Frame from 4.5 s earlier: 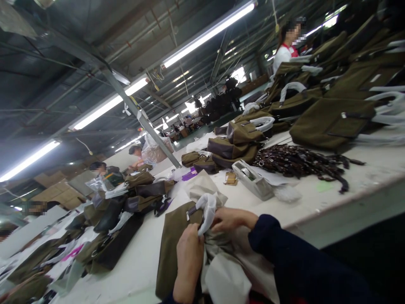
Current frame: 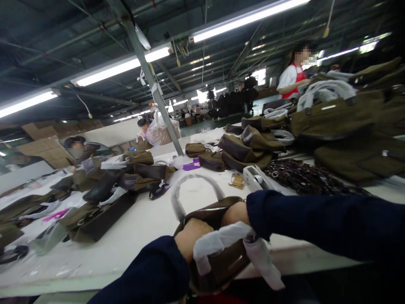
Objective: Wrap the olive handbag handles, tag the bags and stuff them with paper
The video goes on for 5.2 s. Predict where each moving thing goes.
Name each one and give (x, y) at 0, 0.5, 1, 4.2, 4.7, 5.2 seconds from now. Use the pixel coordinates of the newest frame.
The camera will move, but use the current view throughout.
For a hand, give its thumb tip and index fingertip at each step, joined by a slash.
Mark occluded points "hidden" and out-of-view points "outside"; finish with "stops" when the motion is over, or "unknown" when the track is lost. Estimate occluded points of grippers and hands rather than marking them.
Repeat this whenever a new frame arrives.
olive handbag with wrapped handles: (218, 249) (213, 248) (212, 243) (218, 247) (207, 239) (204, 225)
right hand: (218, 225)/(223, 223) (225, 225)/(223, 229) (224, 225)/(218, 228) (202, 234)/(202, 232) (207, 218)/(200, 233) (224, 194)/(221, 189)

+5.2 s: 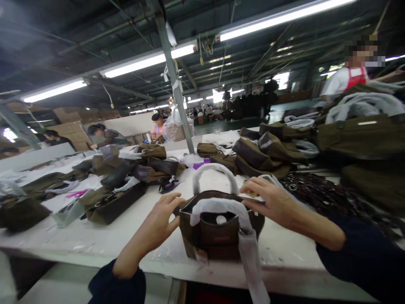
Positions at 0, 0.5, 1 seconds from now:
olive handbag with wrapped handles: (220, 230) (229, 234) (244, 230)
left hand: (183, 214)/(190, 207) (251, 221)/(250, 222) (262, 211)/(260, 210)
right hand: (244, 202)/(240, 195) (253, 211)/(252, 210) (257, 206)/(258, 204)

